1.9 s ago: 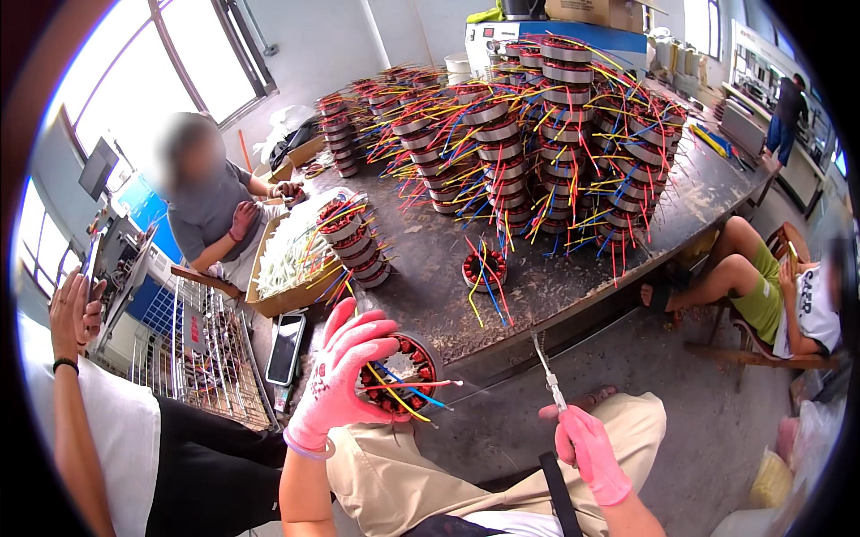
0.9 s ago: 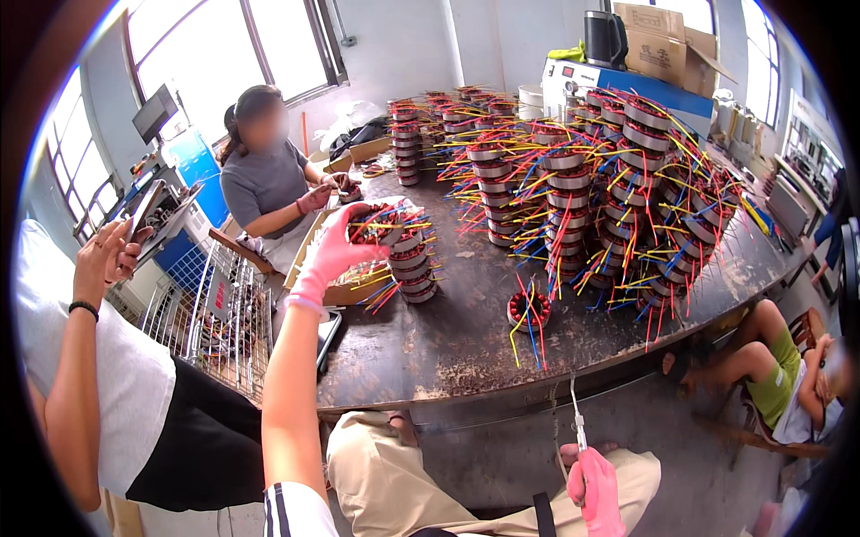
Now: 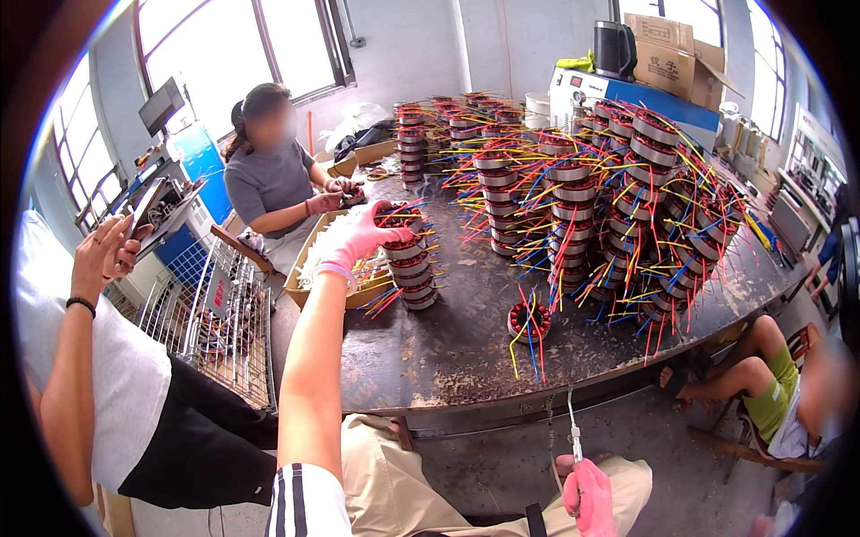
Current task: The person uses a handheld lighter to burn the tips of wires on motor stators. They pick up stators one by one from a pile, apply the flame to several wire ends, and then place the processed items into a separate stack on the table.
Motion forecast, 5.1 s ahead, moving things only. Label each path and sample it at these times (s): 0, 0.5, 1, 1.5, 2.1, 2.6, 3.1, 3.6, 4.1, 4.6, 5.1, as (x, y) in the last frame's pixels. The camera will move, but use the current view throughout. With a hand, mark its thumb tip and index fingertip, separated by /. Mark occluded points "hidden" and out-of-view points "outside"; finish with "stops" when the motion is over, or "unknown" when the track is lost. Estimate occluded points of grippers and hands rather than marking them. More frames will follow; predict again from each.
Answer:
left hand: (407, 235)/(391, 209) (408, 237)/(395, 206) (408, 243)/(389, 209) (413, 235)/(397, 205) (403, 242)/(388, 209) (417, 244)/(396, 205) (406, 242)/(386, 201) (413, 235)/(396, 209) (396, 254)/(364, 217) (387, 329)/(373, 310) (383, 333)/(370, 315)
right hand: (584, 459)/(561, 464) (586, 460)/(562, 464) (578, 465)/(555, 468) (588, 465)/(564, 467) (581, 473)/(559, 474) (588, 465)/(579, 480) (587, 465)/(581, 490) (593, 466)/(573, 479) (589, 472)/(585, 489) (574, 468)/(565, 482) (570, 474)/(562, 486)

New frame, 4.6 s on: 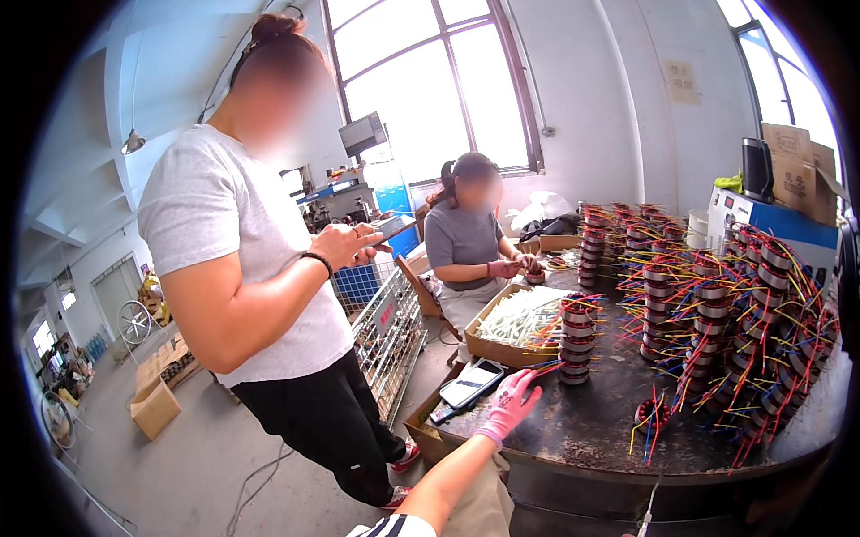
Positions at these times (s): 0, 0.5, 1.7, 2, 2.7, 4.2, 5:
motor stator with colored wires: (652, 416) (652, 416) (628, 421) (562, 433) stops
handheld metal torch lighter: (645, 524) (639, 526) (660, 533) (639, 530) (625, 525) (616, 527) (584, 524)
left hand: (539, 390)/(533, 372) (534, 393)/(528, 375) (626, 444)/(633, 386) (550, 457)/(579, 406) (566, 453)/(589, 433) (568, 458)/(585, 445) (554, 462)/(573, 417)

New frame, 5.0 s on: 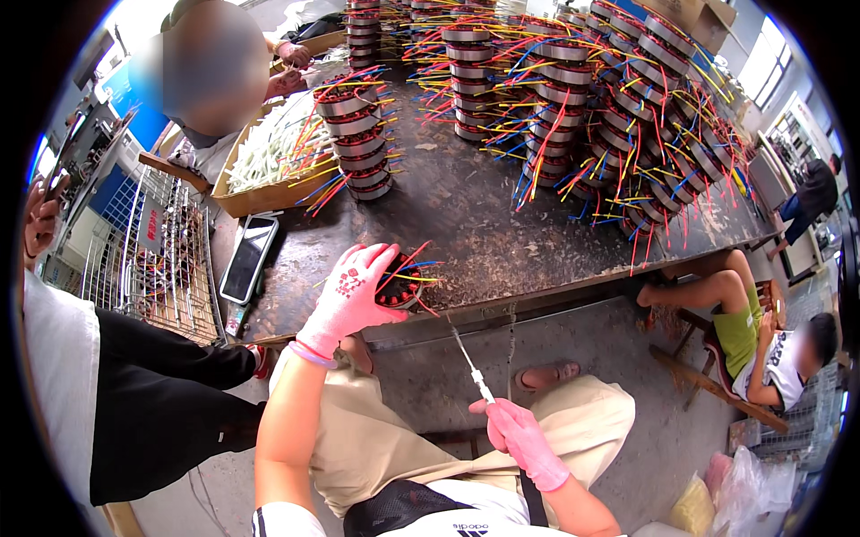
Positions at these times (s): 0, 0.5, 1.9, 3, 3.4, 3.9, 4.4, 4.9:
handheld metal torch lighter: (482, 385) (474, 387) (476, 386) (476, 384) (508, 383) (511, 381) (529, 370) (571, 354)
left hand: (398, 315)/(394, 247) (399, 317)/(397, 248) (376, 316)/(369, 244) (395, 314)/(388, 246) (275, 305)/(269, 284) (237, 323)/(238, 314) (405, 388)/(425, 345) (560, 390)/(554, 360)
right hand: (491, 408)/(474, 410) (482, 409)/(465, 412) (482, 407)/(464, 410) (485, 407)/(467, 409) (515, 402)/(495, 407) (522, 399)/(500, 409) (540, 389)/(517, 402) (577, 370)/(558, 377)

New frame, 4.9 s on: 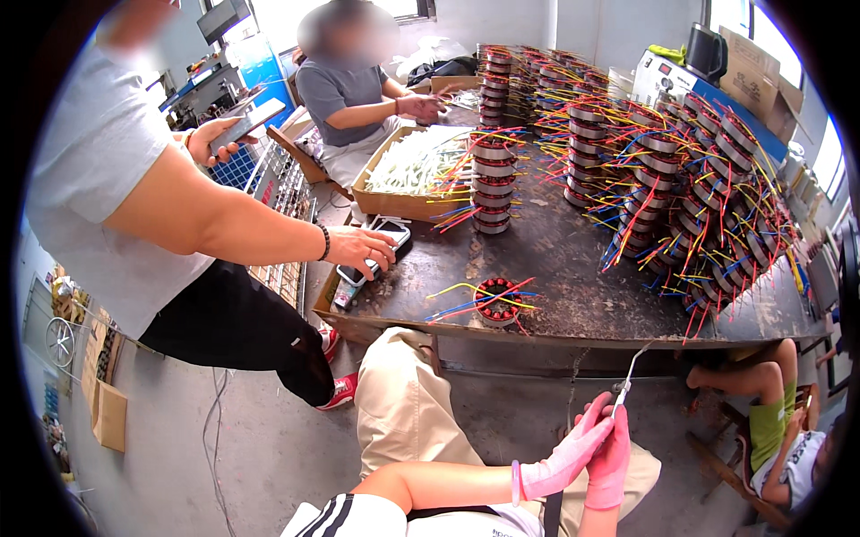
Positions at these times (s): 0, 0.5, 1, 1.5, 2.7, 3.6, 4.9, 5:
handheld metal torch lighter: (622, 395) (678, 404) (677, 402) (677, 404) (671, 410) (674, 412) (668, 412) (667, 413)
left hand: (607, 422)/(607, 399) (544, 475)/(566, 454) (390, 274)/(368, 242) (391, 265)/(366, 232) (359, 240)/(360, 223) (357, 247)/(359, 238) (353, 251)/(354, 240) (352, 253)/(354, 243)
right hand: (624, 410)/(607, 413) (679, 415)/(666, 419) (675, 419)/(662, 422) (675, 422)/(658, 428) (668, 428)/(650, 436) (672, 428)/(655, 426) stops

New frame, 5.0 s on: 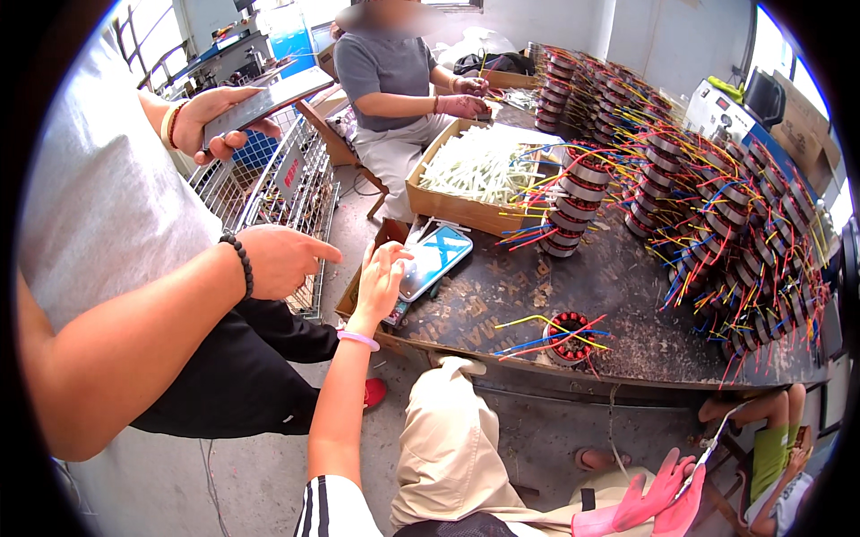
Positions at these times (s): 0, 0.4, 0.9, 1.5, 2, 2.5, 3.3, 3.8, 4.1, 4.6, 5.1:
handheld metal torch lighter: (704, 456) (703, 456) (700, 457) (706, 459) (699, 455) (656, 455) (668, 454) (674, 456) (682, 451) (692, 445) (696, 441)
left hand: (400, 261)/(401, 249) (406, 261)/(406, 248) (421, 273)/(420, 255) (585, 528)/(634, 480) (608, 485)/(625, 475) (637, 449)/(625, 448) (623, 488)/(624, 475) (641, 487)/(624, 469) (668, 408)/(671, 430) (691, 410)/(695, 413) (700, 370)/(695, 379)
right hand: (702, 469)/(688, 465) (702, 470)/(688, 466) (697, 470)/(684, 469) (700, 469)/(688, 468) (695, 465)/(681, 453) (640, 479)/(629, 470) (662, 470)/(645, 462) (670, 469)/(650, 459) (679, 468)/(667, 458) (680, 469)/(674, 455) (690, 457)/(668, 458)

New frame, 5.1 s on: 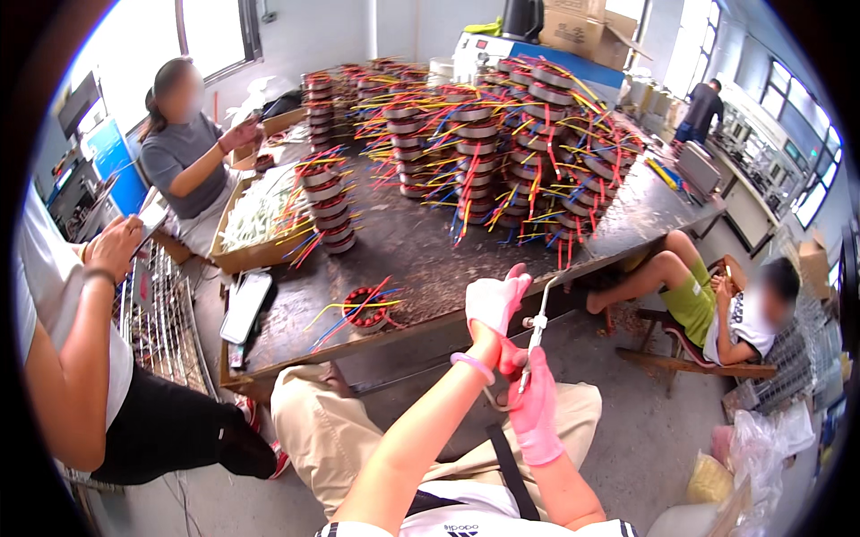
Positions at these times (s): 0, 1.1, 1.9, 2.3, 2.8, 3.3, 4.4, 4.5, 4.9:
handheld metal torch lighter: (536, 334) (533, 345) (459, 373) (447, 385) (441, 384) (441, 385) (459, 384) (462, 382) (465, 379)
left hand: (518, 275)/(523, 286) (514, 246)/(500, 236) (378, 338)/(372, 284) (372, 337)/(369, 284) (371, 338)/(366, 283) (371, 337)/(366, 284) (381, 340)/(369, 285) stops
right hand: (539, 351)/(516, 363) (537, 360)/(518, 372) (467, 382)/(452, 393) (454, 397)/(440, 403) (449, 396)/(435, 404) (448, 397)/(434, 404) (466, 393)/(455, 406) (470, 390)/(459, 404) (473, 388)/(457, 395)

